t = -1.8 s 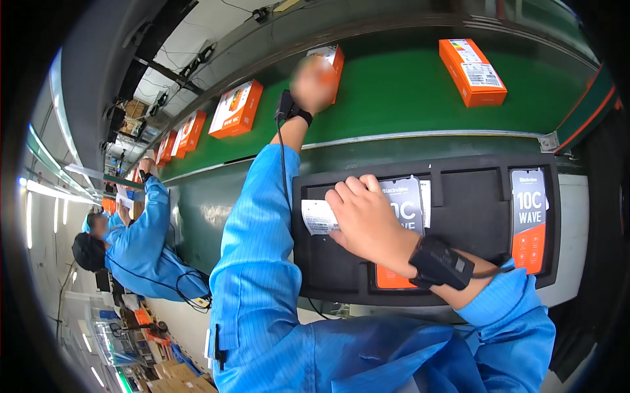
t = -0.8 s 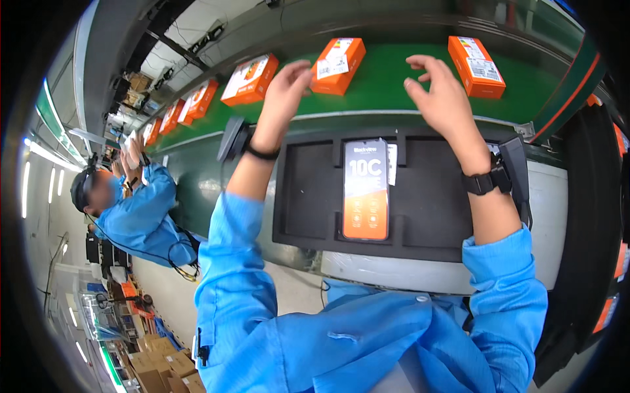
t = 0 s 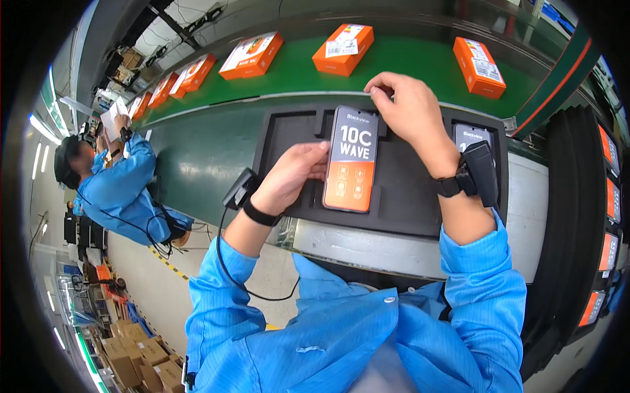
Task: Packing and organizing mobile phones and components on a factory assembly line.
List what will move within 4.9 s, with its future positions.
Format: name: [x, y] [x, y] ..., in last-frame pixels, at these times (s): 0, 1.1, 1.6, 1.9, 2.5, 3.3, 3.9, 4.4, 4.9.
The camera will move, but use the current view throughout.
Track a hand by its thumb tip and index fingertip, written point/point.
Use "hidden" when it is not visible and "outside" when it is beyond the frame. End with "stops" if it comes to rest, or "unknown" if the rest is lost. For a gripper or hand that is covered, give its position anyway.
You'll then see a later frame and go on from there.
10C Wave phone: [350, 159] [246, 45] [248, 49] [249, 52] hidden hidden hidden hidden hidden
white barcode label: hidden [323, 159] [304, 157] [300, 155] [297, 154] [295, 153] [309, 97] [270, 57] [278, 51]
orange box lid: [259, 54] [259, 54] [259, 54] [271, 40] [260, 33] [273, 47] stops
left hand: [326, 143]/[343, 147] [229, 40]/[231, 40] [273, 40]/[265, 46] [293, 57]/[282, 42] [263, 48]/[264, 32] [279, 57]/[278, 41] [292, 71]/[306, 69] [258, 51]/[255, 51] [339, 98]/[356, 98]
right hand: [379, 88]/[375, 88] [327, 177]/[317, 135] [309, 176]/[304, 135] [308, 173]/[301, 132] [307, 171]/[299, 133] [307, 171]/[299, 137] [319, 99]/[320, 88] [320, 100]/[326, 71] [371, 72]/[373, 48]

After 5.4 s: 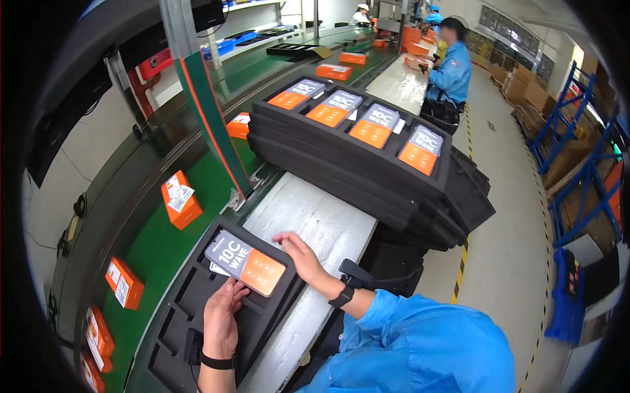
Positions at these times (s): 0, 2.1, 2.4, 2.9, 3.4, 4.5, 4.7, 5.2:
10C Wave phone: [245, 262] [118, 302] [89, 339] [101, 330] [99, 333] [99, 333] hidden hidden
white barcode label: [216, 267] [72, 135] [191, 329] [188, 346] [193, 352] [200, 369] [201, 372] outside
orange box lid: [99, 331] [99, 331] [99, 331] [99, 331] [101, 312] [114, 304] [85, 303] [101, 326]
left hand: [229, 284]/[238, 279] [119, 305]/[123, 296] [88, 345]/[87, 338] [93, 334]/[96, 336] [117, 308]/[106, 303] [118, 310]/[104, 303] [105, 319]/[86, 305] [109, 333]/[95, 324]
right hand: [282, 245]/[275, 244] [78, 128]/[78, 115] [181, 331]/[177, 322] [181, 343]/[176, 339] [173, 352]/[169, 347] [160, 367]/[156, 361] [155, 372]/[152, 366] [152, 382]/[147, 376]

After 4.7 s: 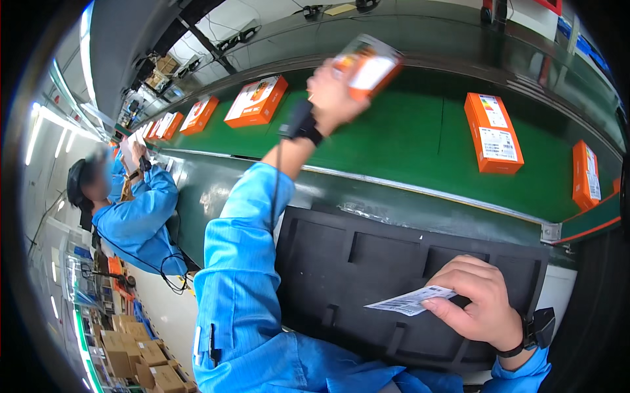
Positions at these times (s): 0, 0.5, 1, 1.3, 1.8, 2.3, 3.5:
white barcode label: [411, 300] [383, 308] [409, 230] [425, 204] [504, 174] stops
orange box lid: [367, 65] [335, 95] [343, 94] [370, 99] stops
black foam tray: [408, 287] [408, 287] [408, 287] [408, 287] [382, 284] hidden [457, 358]
left hand: [361, 101]/[354, 65] [337, 109]/[326, 83] [320, 90]/[329, 89] [407, 160]/[413, 152] [333, 93]/[316, 81] [293, 157]/[326, 69] [440, 272]/[441, 265]
right hand: [424, 304]/[429, 290] [401, 310]/[405, 295] [428, 240]/[431, 234] [439, 212]/[441, 204] [501, 308]/[522, 293] unknown

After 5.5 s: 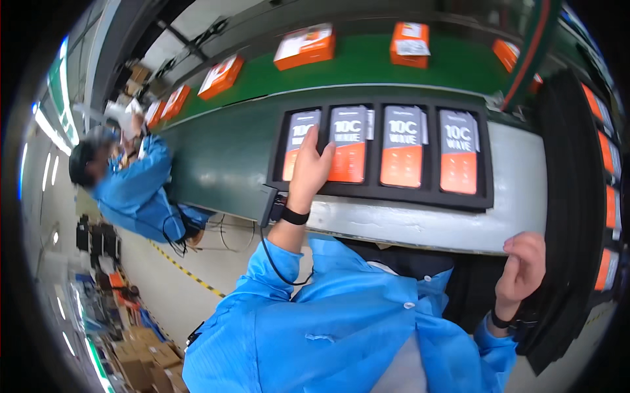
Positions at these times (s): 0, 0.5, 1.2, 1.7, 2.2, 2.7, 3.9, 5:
10C Wave phone: [298, 142] [295, 138] [265, 52] [320, 38] [325, 39] hidden hidden hidden
white barcode label: hidden hidden [307, 141] [301, 141] [293, 141] [284, 141] [332, 41] [404, 40]
orange box lid: [317, 43] [317, 43] [317, 43] [317, 43] [367, 27] [338, 22] [341, 30] [341, 30]
10C Wave phone: [348, 143] [348, 143] [348, 143] [348, 143] [348, 143] [348, 143] [348, 143] [333, 136]
left hand: [331, 144]/[316, 129] [298, 146]/[286, 134] [252, 55]/[260, 56] [314, 34]/[312, 35] [380, 54]/[374, 35] [341, 37]/[334, 24] [320, 49]/[319, 53] [312, 132]/[322, 129]
right hand: [512, 251]/[510, 248] [325, 96]/[321, 97] [309, 135]/[311, 114] [298, 141]/[297, 135] [297, 146]/[299, 145] [292, 144]/[291, 138] [364, 49]/[376, 32] [360, 75]/[358, 72]

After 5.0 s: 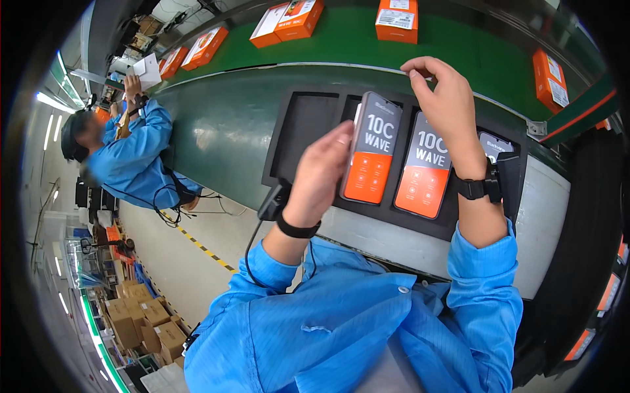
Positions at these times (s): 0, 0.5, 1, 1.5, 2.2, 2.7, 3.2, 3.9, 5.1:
10C Wave phone: [372, 147] [279, 83] [278, 8] [313, 1] [313, 1] hidden hidden hidden hidden
white barcode label: hidden [366, 123] [365, 139] [366, 131] [364, 130] hidden hidden [412, 105] [386, 17]
orange box lid: [299, 18] [299, 18] [299, 18] outside outside [347, 11] [359, 13] [391, 9] [391, 9]
left hand: [344, 133]/[354, 125] [256, 88]/[275, 82] [265, 5]/[268, 6] [342, 13]/[325, 3] [302, 8]/outside outside outside outside [427, 59]/[422, 33]
right hand: [416, 73]/[412, 67] [375, 133]/[383, 115] [380, 153]/[381, 118] [373, 145]/[372, 106] [381, 140]/[375, 107] [368, 109]/[366, 116] [358, 116]/[357, 119] [424, 100]/[428, 81] [496, 64]/[504, 46]

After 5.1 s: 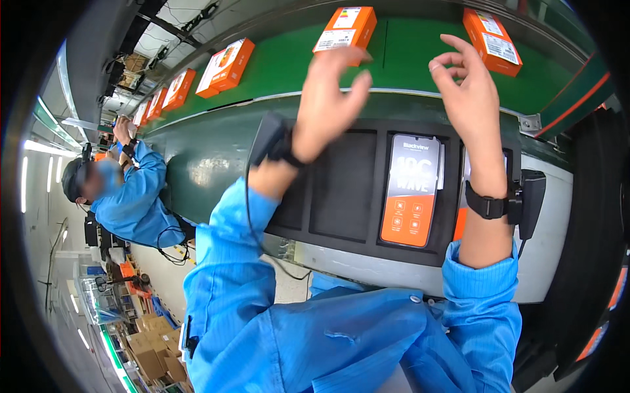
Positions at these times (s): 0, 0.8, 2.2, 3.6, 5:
10C Wave phone: [411, 190] [411, 190] [400, 170] [217, 83] hidden
white barcode label: [441, 167] [441, 167] [441, 167] [387, 168] [359, 166]
orange box lid: [230, 65] [230, 65] [230, 65] [230, 65] [250, 47]
left hand: [370, 78]/[362, 52] [420, 153]/[396, 120] [419, 209]/[401, 150] [201, 84]/[211, 74] [248, 61]/[242, 45]
right hand: [435, 64]/[443, 42] [438, 59]/[434, 53] [463, 80]/[456, 71] [395, 186]/[393, 144] [363, 166]/[359, 152]

